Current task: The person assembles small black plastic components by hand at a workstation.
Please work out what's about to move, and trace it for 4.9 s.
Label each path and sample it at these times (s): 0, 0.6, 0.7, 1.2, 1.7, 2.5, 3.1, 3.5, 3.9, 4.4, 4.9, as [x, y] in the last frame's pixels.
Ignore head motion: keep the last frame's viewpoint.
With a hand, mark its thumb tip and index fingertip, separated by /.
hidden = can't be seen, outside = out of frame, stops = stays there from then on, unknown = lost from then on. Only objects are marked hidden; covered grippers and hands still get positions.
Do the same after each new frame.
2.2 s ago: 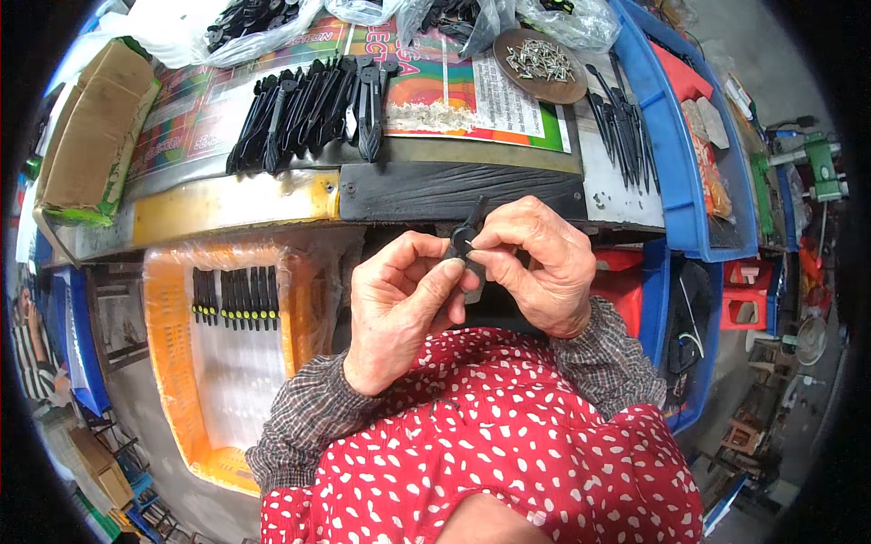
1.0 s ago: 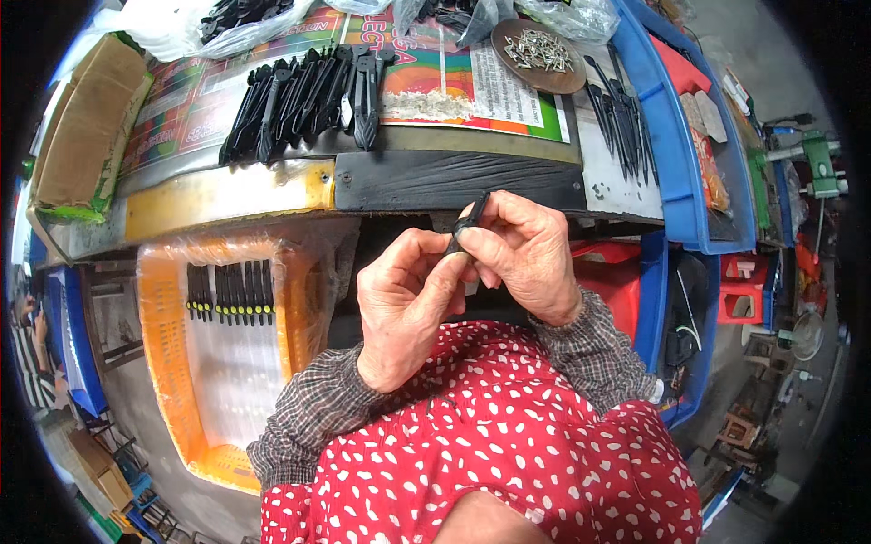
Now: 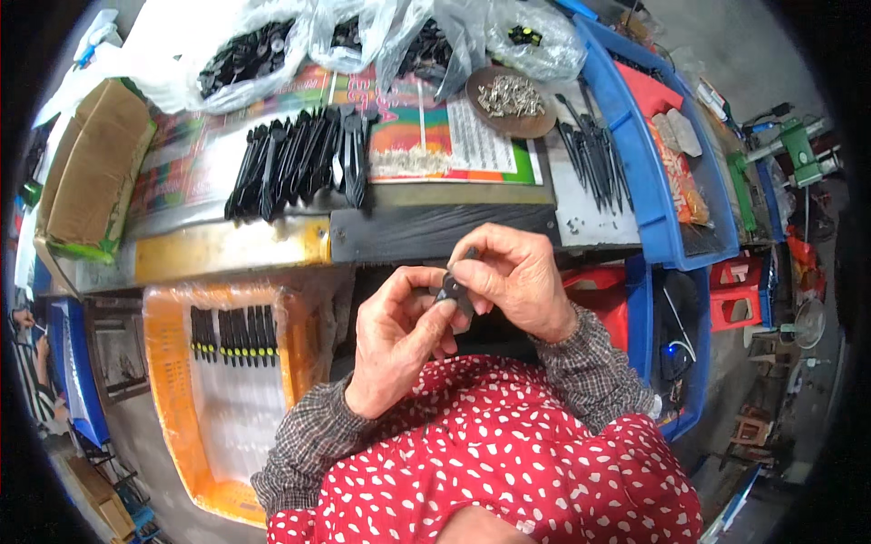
black plastic hair clip: [453, 284] [447, 225] [441, 226] [435, 228] [434, 226] [415, 221] [429, 238] [436, 250] [442, 253] [445, 255] [449, 261]
small black cap with yellow dot: hidden hidden hidden hidden hidden [484, 131] [474, 214] [450, 257] [452, 263] [454, 265] [455, 271]
left hand: [449, 303]/[449, 288] [423, 256]/[435, 214] [421, 258]/[428, 218] [412, 253]/[417, 222] [412, 252]/[414, 221] [404, 248]/[408, 226] [414, 261]/[418, 242] [423, 270]/[429, 254] [429, 275]/[435, 256] [433, 276]/[439, 259] [433, 282]/[437, 265]
right hand: [456, 267]/[454, 266] [499, 141]/[501, 144] [518, 73]/[518, 73] [519, 42]/[518, 37] [514, 45]/[509, 38] [502, 134]/[486, 125] [479, 212]/[467, 195] [458, 263]/[452, 250] [459, 268]/[455, 251] [459, 271]/[456, 246] [458, 267]/[471, 217]

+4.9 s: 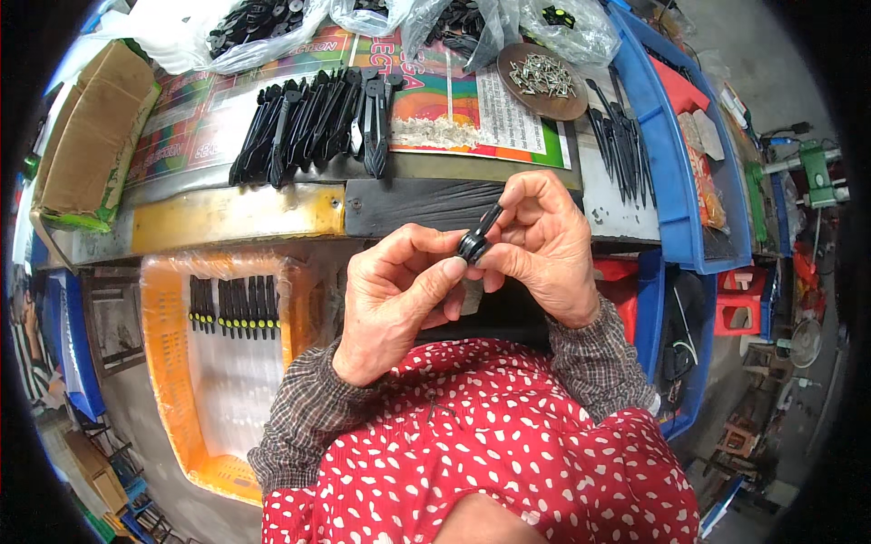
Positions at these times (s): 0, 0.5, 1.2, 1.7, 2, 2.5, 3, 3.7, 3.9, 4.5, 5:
right hand: [483, 249]/[501, 197] [481, 258]/[493, 206] [488, 259]/[493, 206] [480, 254]/[490, 200] [480, 258]/[478, 227] [484, 258]/[495, 208] [488, 252]/[487, 216] [479, 250]/[485, 209] [478, 248]/[501, 196] [489, 264]/[508, 227] [473, 265]/[488, 231]

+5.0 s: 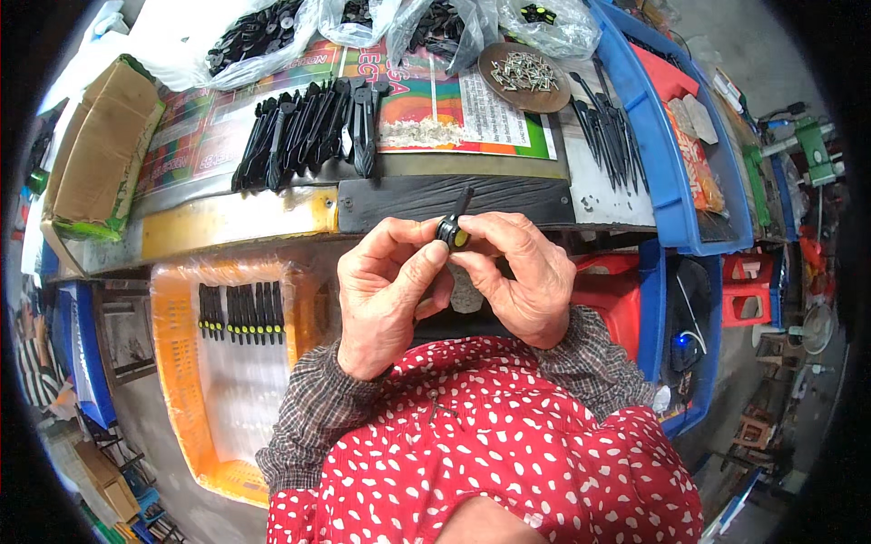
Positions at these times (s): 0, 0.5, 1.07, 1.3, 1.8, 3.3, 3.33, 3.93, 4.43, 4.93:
black plastic hair clip: [450, 228] [451, 226] [452, 223] [453, 220] [449, 220] [450, 236] [450, 237] [442, 232] [433, 228] [434, 222]
left hand: [439, 249]/[444, 229] [432, 252]/[440, 234] [434, 251]/[441, 230] [437, 249]/[443, 226] [432, 247]/[437, 230] [433, 260]/[440, 237] [432, 260]/[439, 237] [428, 261]/[433, 235] [421, 255]/[428, 229] [423, 253]/[427, 228]
right hand: [460, 255]/[469, 220] [453, 253]/[467, 218] [445, 246]/[468, 216] [444, 235]/[467, 222] [439, 239]/[465, 235] [445, 237]/[480, 155] [442, 247]/[475, 162] [428, 250]/[457, 234] [423, 249]/[451, 230] [420, 242]/[451, 227]

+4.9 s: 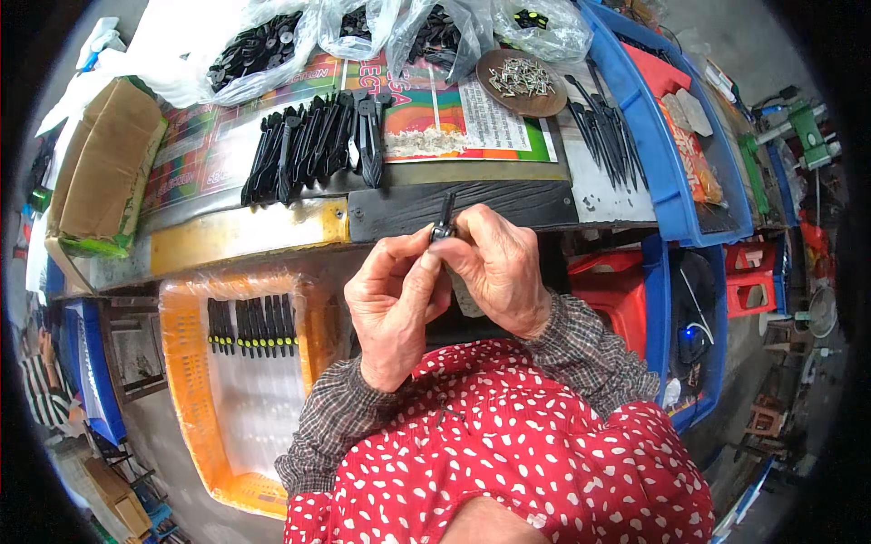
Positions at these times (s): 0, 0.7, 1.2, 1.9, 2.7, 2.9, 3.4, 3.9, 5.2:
black plastic hair clip: [442, 228] [445, 231] [456, 237] [429, 244] [346, 330] [333, 345] [241, 341] [235, 316] [235, 316]
small black cap with yellow dot: hidden hidden hidden hidden [316, 334] [306, 355] [239, 356] [236, 336] hidden
left hand: [433, 259]/[436, 234] [438, 264]/[438, 237] [438, 266]/[439, 242] [405, 278]/[393, 245] [317, 347]/[295, 321] [310, 366]/[291, 346] [246, 355]/[237, 356] [241, 336]/[231, 336] [240, 338]/[232, 334]
right hand: [430, 248]/[459, 233] [436, 245]/[462, 246] [439, 254]/[466, 244] [416, 262]/[440, 254] [369, 329]/[375, 330] [363, 341]/[358, 328] [374, 327]/[363, 306] [379, 332]/[370, 313] [380, 338]/[373, 319]

